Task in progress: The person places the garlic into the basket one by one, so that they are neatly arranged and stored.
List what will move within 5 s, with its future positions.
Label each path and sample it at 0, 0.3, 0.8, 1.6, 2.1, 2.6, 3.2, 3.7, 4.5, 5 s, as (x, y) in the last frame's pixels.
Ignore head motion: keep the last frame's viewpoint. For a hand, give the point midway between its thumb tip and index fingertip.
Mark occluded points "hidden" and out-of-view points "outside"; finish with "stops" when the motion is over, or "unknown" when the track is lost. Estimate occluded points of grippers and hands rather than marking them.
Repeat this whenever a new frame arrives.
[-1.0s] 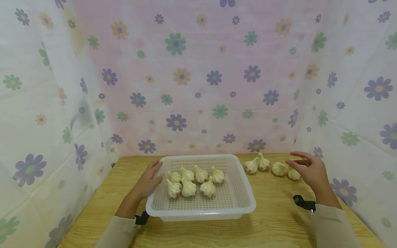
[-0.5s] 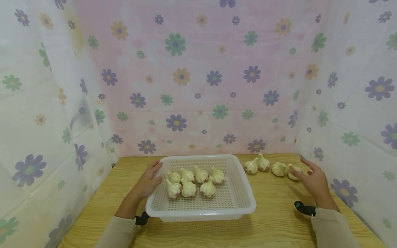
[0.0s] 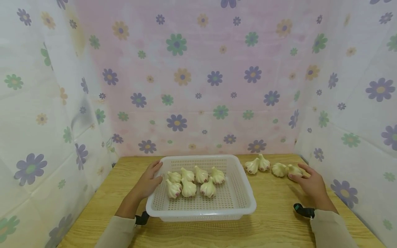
white garlic bulb: (295, 172) (295, 172) (295, 174) (294, 175) (299, 167) (295, 163) (291, 159) (285, 155) (253, 149) (242, 145)
right hand: (299, 169) (298, 171) (299, 175) (301, 172) (303, 167) (298, 164) (295, 159) (288, 155) (259, 148) (247, 143)

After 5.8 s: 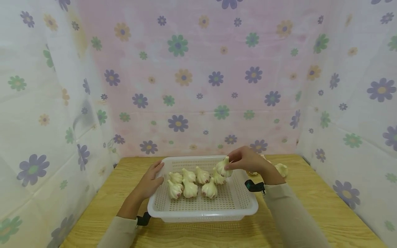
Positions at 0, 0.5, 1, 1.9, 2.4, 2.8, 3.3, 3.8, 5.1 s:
white garlic bulb: (225, 168) (222, 177) (224, 185) (224, 191) stops
right hand: (229, 165) (229, 176) (228, 181) (229, 186) (230, 188) (231, 186) (228, 185) (229, 172) (288, 157)

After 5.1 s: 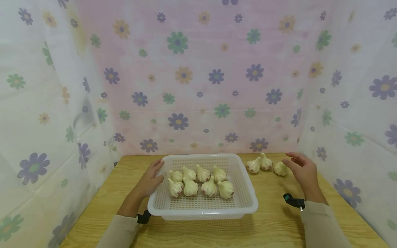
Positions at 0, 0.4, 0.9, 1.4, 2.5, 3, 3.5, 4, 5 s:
white garlic bulb: (281, 169) (281, 169) (281, 169) (279, 170) (279, 171) (278, 167) (273, 160) (264, 156) (226, 156)
right hand: (289, 156) (289, 161) (289, 163) (285, 167) (288, 164) (285, 160) (280, 153) (270, 150) (228, 149)

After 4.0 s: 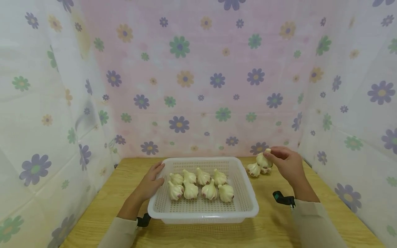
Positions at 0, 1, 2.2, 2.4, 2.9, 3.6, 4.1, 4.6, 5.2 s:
white garlic bulb: (264, 159) (227, 158) (195, 187) (191, 189) (184, 195) (176, 204) (175, 206) stops
right hand: (270, 153) (229, 152) (194, 185) (190, 188) (184, 192) (176, 199) (175, 203) (177, 207) (177, 207)

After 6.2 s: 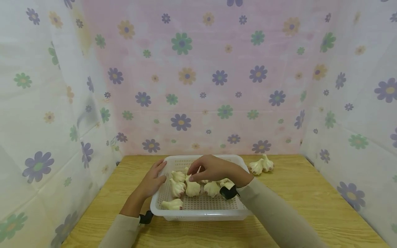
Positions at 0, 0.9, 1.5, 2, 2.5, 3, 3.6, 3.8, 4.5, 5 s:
right hand: (192, 179) (249, 147) (269, 153) (269, 162) (272, 164) (274, 163) (275, 165) (276, 165) stops

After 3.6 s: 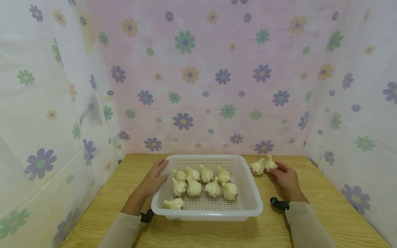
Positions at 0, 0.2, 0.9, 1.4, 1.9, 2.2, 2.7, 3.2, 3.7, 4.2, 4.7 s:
white garlic bulb: (270, 165) (272, 166) (271, 168) (272, 168) (273, 166) (274, 165) (273, 162) (271, 157) (268, 150) (260, 147) (238, 149)
right hand: (278, 166) (278, 166) (280, 171) (279, 169) (281, 167) (281, 167) (279, 161) (276, 157) (274, 150) (265, 149) (242, 152)

